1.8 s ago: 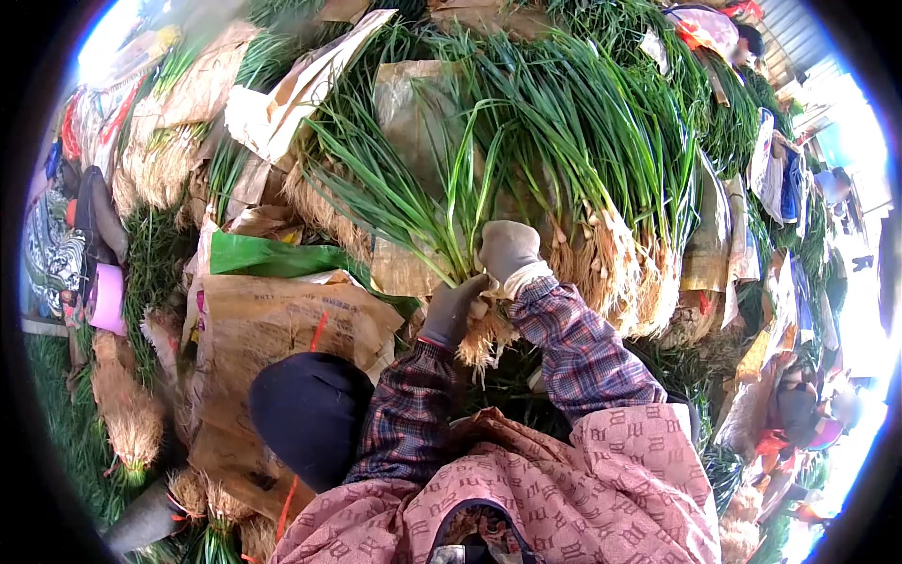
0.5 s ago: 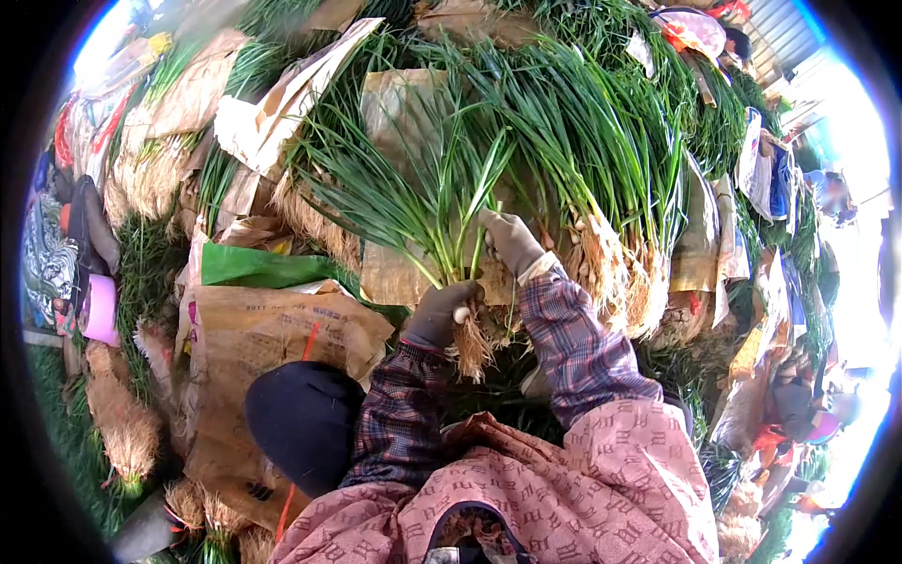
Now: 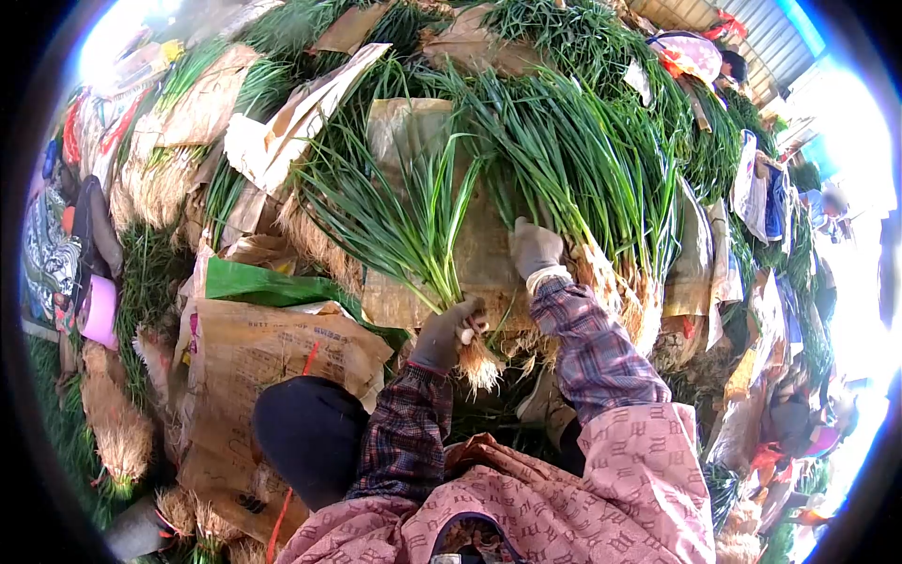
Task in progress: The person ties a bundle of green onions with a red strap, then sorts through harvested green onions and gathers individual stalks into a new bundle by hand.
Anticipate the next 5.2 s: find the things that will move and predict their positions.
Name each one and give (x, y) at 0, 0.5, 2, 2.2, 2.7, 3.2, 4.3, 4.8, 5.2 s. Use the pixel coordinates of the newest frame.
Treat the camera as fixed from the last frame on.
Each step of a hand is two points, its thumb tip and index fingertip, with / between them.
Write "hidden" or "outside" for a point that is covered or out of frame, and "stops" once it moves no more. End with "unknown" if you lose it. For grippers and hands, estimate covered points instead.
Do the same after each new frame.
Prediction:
bunch of green onions: (426, 254) (425, 263) (407, 259) (408, 259) (427, 269) (417, 278) (436, 305) (407, 277) (426, 271)
left hand: (473, 312)/(475, 303) (460, 297)/(470, 297) (441, 324)/(444, 317) (453, 297)/(452, 295) (463, 315)/(464, 315) (445, 322)/(461, 325) (472, 350)/(479, 356) (430, 323)/(444, 313) (460, 314)/(471, 300)
right hand: (508, 235)/(521, 231) (477, 255)/(467, 263) (545, 207)/(534, 213) (516, 237)/(510, 242) (493, 247)/(497, 255) (554, 227)/(561, 227) (527, 303)/(531, 308) (559, 289)/(573, 260) (601, 242)/(607, 239)

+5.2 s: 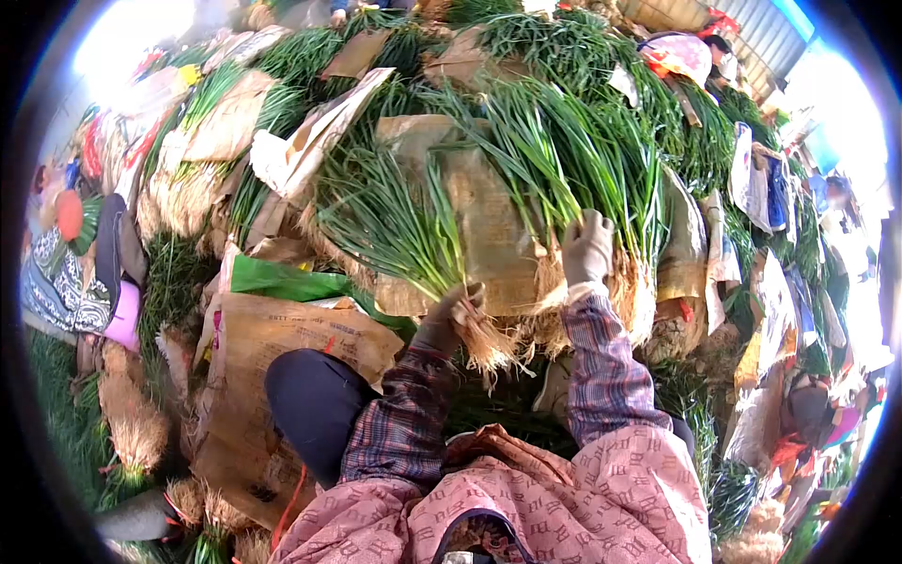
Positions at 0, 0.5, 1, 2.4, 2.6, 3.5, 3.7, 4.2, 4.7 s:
bunch of green onions: (426, 254) (422, 267) (420, 268) (407, 254) (409, 252) (422, 261) (420, 254) (414, 247) (416, 241)
single green onion stalk: hidden hidden hidden (475, 252) (475, 252) (484, 229) (488, 223) hidden hidden
left hand: (454, 288)/(467, 281) (452, 298)/(475, 301) (459, 294)/(470, 307) (427, 296)/(442, 293) (426, 294)/(452, 278) (461, 298)/(465, 312) (455, 297)/(462, 300) (433, 291)/(445, 272) (447, 290)/(465, 274)
right hand: (578, 220)/(585, 218) (491, 288)/(496, 292) (492, 266)/(493, 266) (525, 344)/(521, 334) (492, 326)/(484, 323) (471, 260)/(475, 259) (488, 249)/(484, 256) (516, 292)/(521, 292) (533, 249)/(540, 242)

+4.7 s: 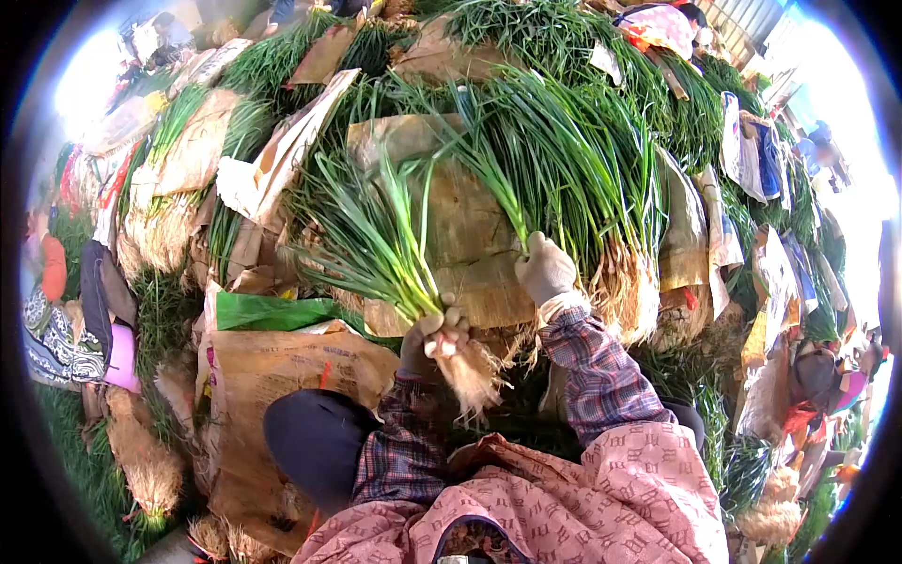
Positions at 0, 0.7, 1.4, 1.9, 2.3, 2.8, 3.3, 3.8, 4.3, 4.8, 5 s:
bunch of green onions: (397, 268) (402, 273) (402, 274) (406, 278) (394, 273) (400, 267) (404, 268) (406, 275) (409, 278) (412, 286) (398, 276)
left hand: (437, 318)/(455, 297) (436, 313)/(453, 301) (426, 321)/(434, 325) (422, 329)/(438, 322) (418, 311)/(440, 288) (444, 301)/(458, 296) (430, 314)/(445, 308) (426, 332)/(445, 318) (435, 323)/(449, 326) (442, 335)/(450, 340) (419, 318)/(432, 329)
right hand: (527, 257)/(533, 248) (477, 282)/(470, 280) (472, 240)/(462, 260) (522, 241)/(509, 246) (535, 319)/(539, 297) (502, 274)/(516, 275) (450, 236)/(425, 241) (446, 239)/(429, 244) (469, 218)/(468, 226) (521, 217)/(512, 227) (534, 313)/(539, 314)

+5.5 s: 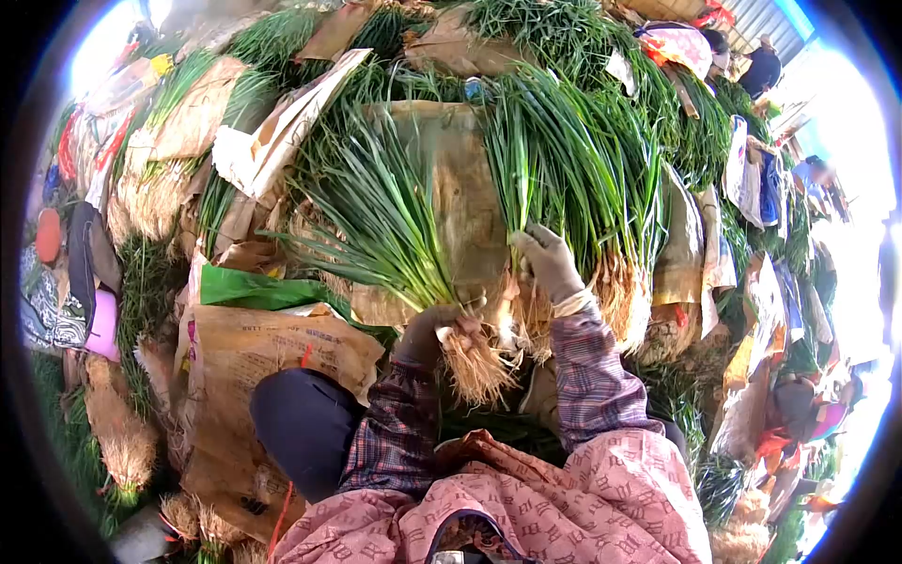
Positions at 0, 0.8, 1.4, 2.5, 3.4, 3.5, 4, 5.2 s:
single green onion stalk: hidden (507, 217) (507, 217) (507, 217) (507, 217) (507, 217) (519, 207) (458, 206)
left hand: (456, 315)/(466, 323) (457, 321)/(469, 327) (461, 324)/(465, 325) (441, 307)/(456, 312) (431, 313)/(443, 305) (433, 313)/(445, 303) (427, 317)/(435, 301) (436, 292)/(444, 281)
right hand: (523, 233)/(513, 242) (462, 271)/(463, 286) (469, 280)/(474, 275) (454, 259)/(455, 248) (488, 248)/(484, 265) (490, 264)/(492, 288) (508, 248)/(504, 256) (492, 215)/(478, 227)

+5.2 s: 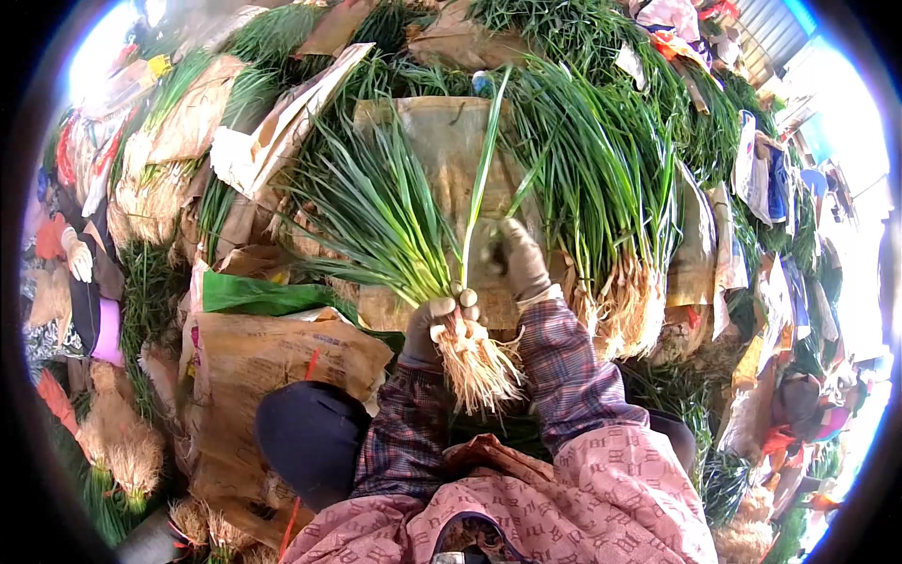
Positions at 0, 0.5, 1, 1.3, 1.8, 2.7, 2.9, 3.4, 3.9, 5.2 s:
bunch of green onions: (414, 262) (426, 269) (448, 273) (461, 282) (453, 267) (418, 265) (442, 271) (445, 277) (379, 268) (422, 267)
single green onion stalk: (472, 211) (489, 229) (518, 228) hidden hidden hidden hidden hidden hidden hidden
left hand: (450, 302)/(458, 290) (458, 317)/(472, 301) (468, 323)/(490, 304) (482, 338)/(505, 288) (486, 302)/(507, 304) (432, 311)/(464, 287) (469, 316)/(492, 294) (468, 319)/(487, 321) (400, 337)/(413, 308) (439, 314)/(468, 304)
right hand: (506, 218)/(492, 231) (516, 331)/(510, 320) (486, 303)/(476, 279) (497, 318)/(496, 303) (526, 251)/(522, 244) (565, 282)/(587, 267) (585, 248)/(589, 249) (521, 251)/(519, 246) (514, 219)/(501, 230) (527, 276)/(537, 268)

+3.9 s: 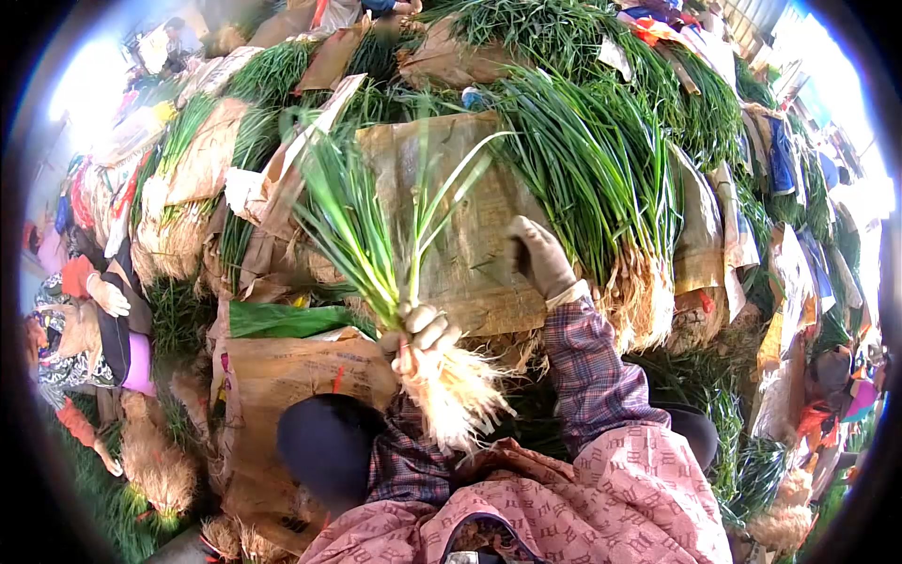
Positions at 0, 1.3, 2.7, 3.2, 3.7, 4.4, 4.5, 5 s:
bunch of green onions: (381, 279) (426, 277) (417, 284) (434, 293) (434, 293) (386, 277) (400, 287) (463, 282)
left hand: (405, 339)/(414, 312) (446, 319)/(474, 308) (436, 335)/(448, 328) (466, 342)/(481, 332) (478, 335)/(486, 327) (411, 308)/(430, 287) (422, 313)/(441, 296) (483, 320)/(506, 296)
right hand: (504, 223)/(494, 235) (527, 276)/(537, 268) (482, 255)/(472, 256) (442, 199)/(450, 195) (455, 204)/(466, 199) (559, 392)/(555, 384) (535, 337)/(534, 326) (569, 315)/(574, 306)

